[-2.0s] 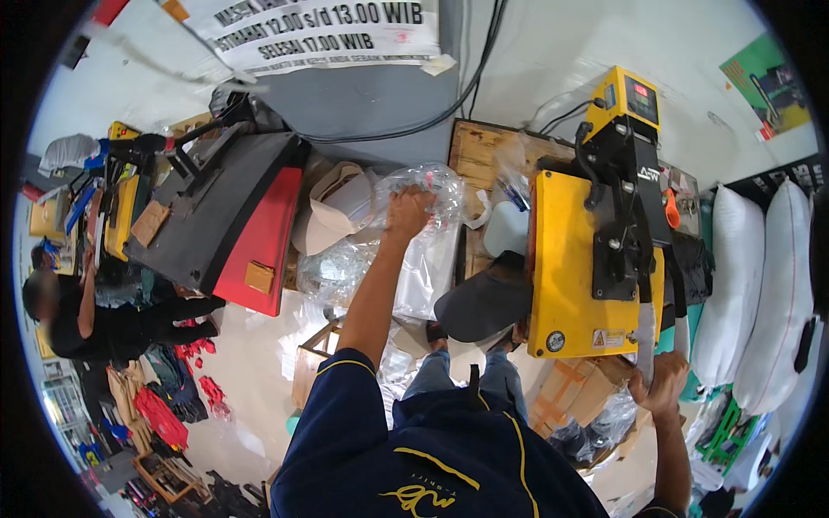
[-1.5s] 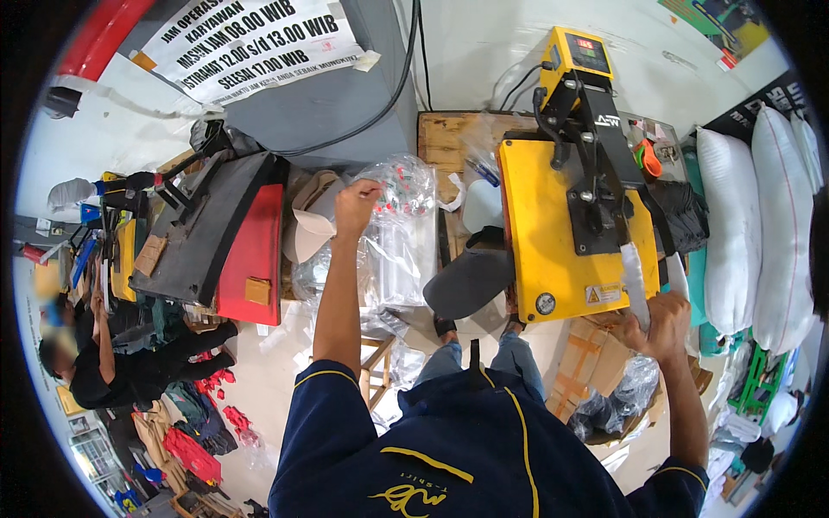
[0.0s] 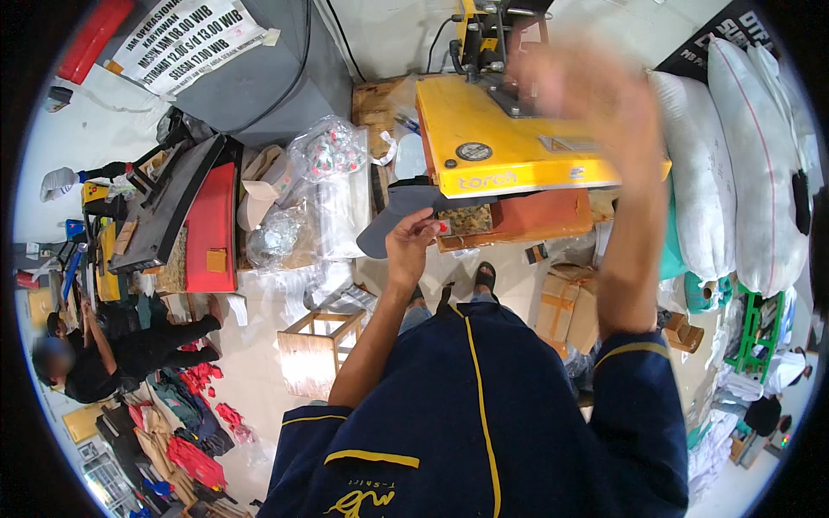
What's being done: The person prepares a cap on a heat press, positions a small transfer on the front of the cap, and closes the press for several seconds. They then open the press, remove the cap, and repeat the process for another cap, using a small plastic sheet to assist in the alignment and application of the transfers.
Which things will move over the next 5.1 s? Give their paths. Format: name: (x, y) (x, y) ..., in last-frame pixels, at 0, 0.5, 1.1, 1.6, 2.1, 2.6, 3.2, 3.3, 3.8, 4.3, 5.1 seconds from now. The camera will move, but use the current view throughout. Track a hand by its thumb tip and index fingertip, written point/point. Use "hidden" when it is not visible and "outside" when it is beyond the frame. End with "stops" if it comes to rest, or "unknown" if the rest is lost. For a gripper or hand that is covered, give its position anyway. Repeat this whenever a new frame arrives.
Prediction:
small red and green transfer: (440, 227) (466, 226) (498, 216) (489, 203) (476, 200) stops
left hand: (434, 226)/(430, 212) (460, 224)/(453, 209) (478, 235)/(451, 199) unknown
right hand: (543, 82)/(534, 74) (475, 229)/(473, 232) (510, 217)/(509, 221) (498, 202)/(501, 214) (482, 196)/(489, 208) (483, 196)/(482, 199) (482, 199)/(483, 198) (482, 198)/(482, 198) (490, 223)/(490, 202) stops

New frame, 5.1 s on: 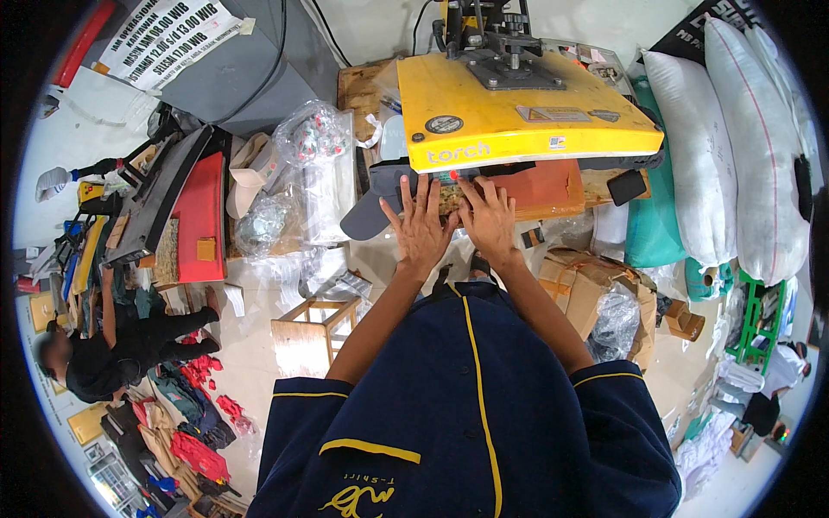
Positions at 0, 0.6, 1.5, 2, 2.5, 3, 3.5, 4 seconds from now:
yellow heat press: (522, 101) (522, 101) (522, 101) (522, 101) (507, 120) (491, 142) (498, 146) (492, 142)
clear plastic bag of red and green transfers: (315, 135) (315, 135) (315, 135) (315, 135) (315, 135) (315, 135) (315, 135) (309, 150)
left hand: (456, 214)/(435, 183) (455, 213)/(434, 182) (436, 188)/(424, 172) (329, 232)/(322, 223) (380, 166)/(372, 146) (531, 217)/(526, 217) (383, 163)/(362, 151) (294, 157)/(299, 159)
right hand: (466, 204)/(464, 181) (466, 203)/(463, 180) (464, 175)/(466, 172) (561, 144)/(542, 133) outside (552, 219)/(558, 224) (541, 224)/(545, 226) (538, 215)/(543, 210)

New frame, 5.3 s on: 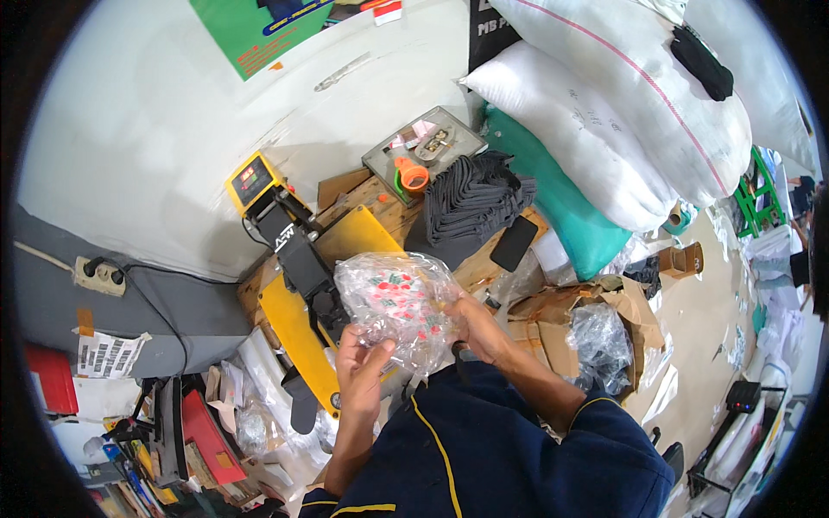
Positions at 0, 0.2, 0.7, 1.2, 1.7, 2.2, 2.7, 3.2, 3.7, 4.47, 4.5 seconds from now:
yellow heat press: (330, 295) (330, 295) (330, 295) (330, 295) (330, 295) (330, 295) (344, 313) (339, 278) stops
clear plastic bag of red and green transfers: (398, 306) (436, 290) (471, 196) (478, 180) (480, 186) (473, 186) stops
left hand: (387, 343)/(375, 321) (416, 324)/(407, 309) (460, 268)/(423, 229) (379, 340)/(354, 317) (360, 352)/(341, 335) (353, 364)/(335, 355) (326, 404)/(325, 393) (290, 418)/(286, 419) (328, 415)/(314, 398) (344, 397)/(329, 379) (344, 397)/(329, 379)
right hand: (443, 304)/(427, 286) (483, 293)/(467, 274) (516, 184)/(502, 174) (510, 162)/(509, 147) (463, 216)/(465, 170) (423, 303)/(419, 289) (364, 403)/(384, 385) (93, 184)/(106, 135) (335, 429)/(321, 411) (346, 372)/(338, 364) (345, 372)/(339, 364)

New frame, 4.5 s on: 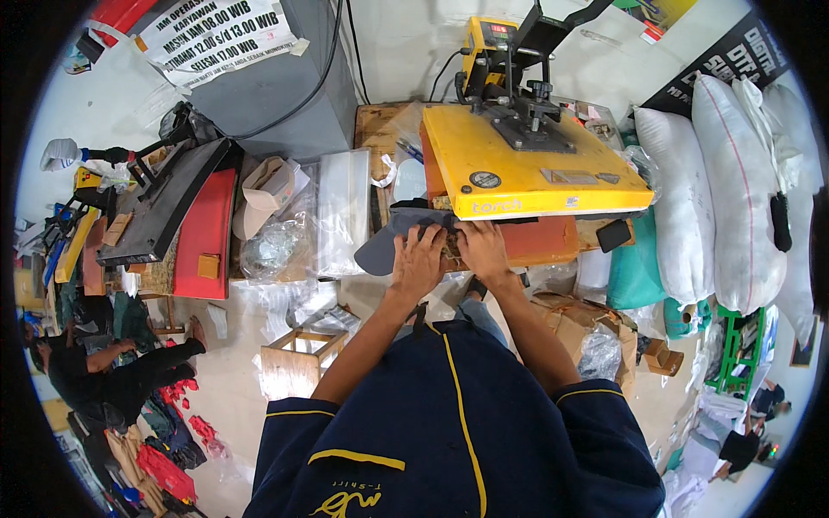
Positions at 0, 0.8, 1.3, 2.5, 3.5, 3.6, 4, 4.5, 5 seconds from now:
yellow heat press: (528, 155) (528, 155) (528, 155) (543, 177) (525, 182) (527, 183) (530, 183) (535, 181) (538, 185)
left hand: (443, 259)/(443, 233) (442, 258)/(444, 233) (439, 255)/(437, 228) (544, 258)/(535, 247) (519, 258)/(512, 251) (521, 259)/(515, 251) (518, 260)/(511, 252) (512, 256)/(503, 253) (506, 258)/(497, 253)
right hand: (462, 236)/(460, 226) (455, 227)/(460, 220) (510, 270)/(519, 267) (528, 270)/(542, 261) (519, 270)/(528, 252) (528, 272)/(539, 250) (586, 256)/(603, 251) (588, 264)/(601, 247) (533, 323)/(536, 324)

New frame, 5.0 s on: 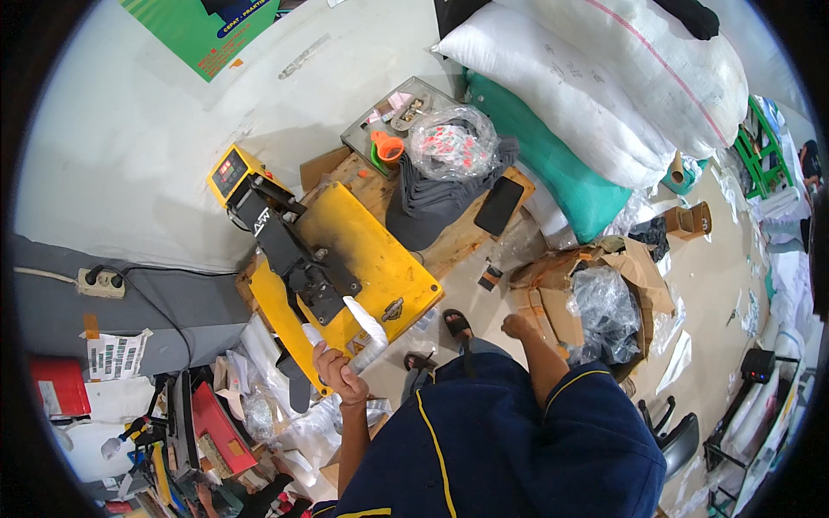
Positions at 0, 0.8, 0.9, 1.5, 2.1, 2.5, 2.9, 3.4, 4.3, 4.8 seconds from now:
yellow heat press: (337, 278) (333, 279) (333, 279) (336, 275) (293, 295) (287, 293) (300, 279) stops
dark gray cap: (298, 383) (298, 383) (298, 383) (298, 383) (298, 383) (298, 383) (298, 383) (277, 414) (294, 360) (302, 352)
left hand: (347, 368)/(348, 362) (342, 363)/(314, 345) (344, 363)/(326, 343) (375, 365)/(352, 360) (88, 197)/(94, 203) (78, 228)/(72, 194) (284, 363)/(280, 340) (268, 414)/(269, 403) (291, 373)/(291, 363) (298, 362)/(297, 353)
right hand: (503, 325)/(509, 321) (485, 318)/(485, 315) (486, 319)/(486, 318) (488, 319)/(490, 320) (480, 326)/(481, 323) (475, 336)/(477, 334) (471, 368)/(473, 366) (391, 404)/(386, 389) (338, 337)/(343, 330) (341, 326)/(345, 317)

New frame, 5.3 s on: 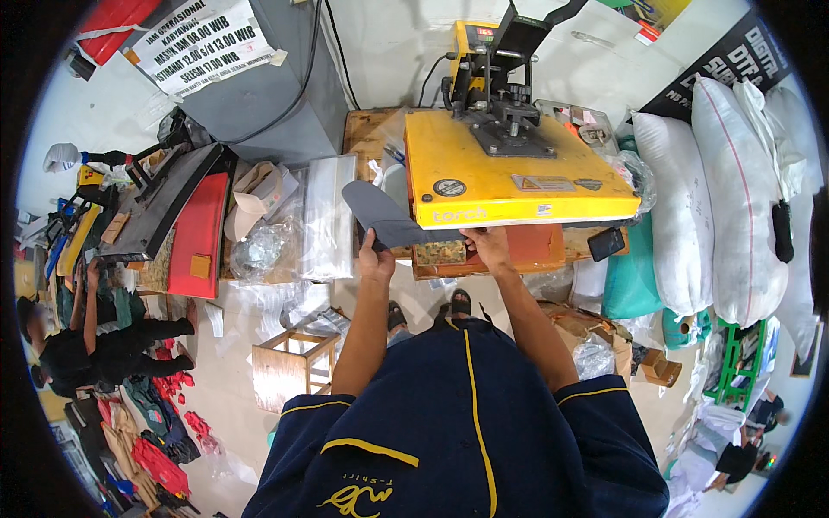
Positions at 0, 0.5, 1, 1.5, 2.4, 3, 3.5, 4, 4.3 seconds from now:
yellow heat press: (514, 166) (514, 166) (514, 166) (514, 166) (512, 163) (511, 162) (474, 188) (463, 187) (463, 187)
left hand: (371, 228)/(374, 221) (375, 232)/(382, 224) (386, 229)/(390, 225) (386, 227)/(387, 222) (392, 229)/(395, 225) (393, 232)/(397, 230) (392, 234)/(396, 232) (363, 255)/(376, 260) (258, 263)/(256, 259)

